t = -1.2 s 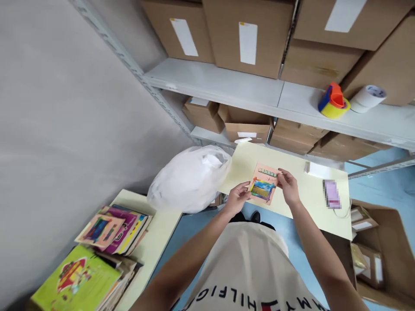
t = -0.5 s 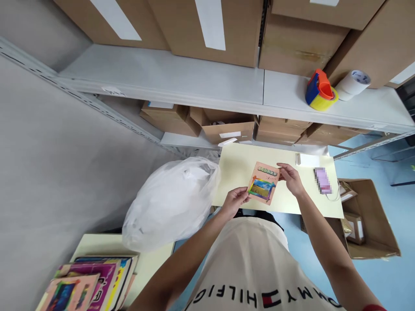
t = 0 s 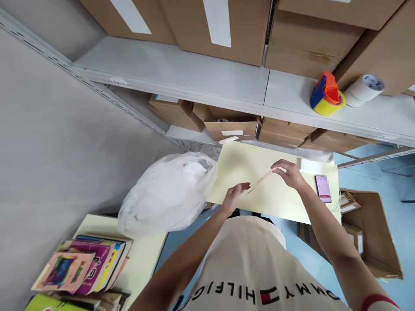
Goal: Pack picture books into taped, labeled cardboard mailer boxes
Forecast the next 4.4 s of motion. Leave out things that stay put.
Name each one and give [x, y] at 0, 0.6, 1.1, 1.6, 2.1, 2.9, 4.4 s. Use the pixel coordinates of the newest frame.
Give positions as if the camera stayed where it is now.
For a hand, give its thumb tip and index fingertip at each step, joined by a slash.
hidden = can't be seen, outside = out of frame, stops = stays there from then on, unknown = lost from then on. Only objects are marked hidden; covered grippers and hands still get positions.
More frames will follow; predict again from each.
small peach picture book: [260, 181] [268, 176] [269, 178] [269, 180] [262, 174] [239, 169] [231, 158]
left hand: [244, 185]/[249, 186] [255, 187]/[255, 186] [255, 190]/[255, 189] [255, 187]/[255, 184] [251, 182]/[250, 181] [233, 178]/[233, 172] [222, 168]/[223, 163]
right hand: [273, 169]/[270, 170] [283, 169]/[278, 168] [285, 168]/[283, 165] [279, 169]/[278, 171] [276, 168]/[275, 157] [244, 172]/[247, 172] [236, 167]/[235, 163]

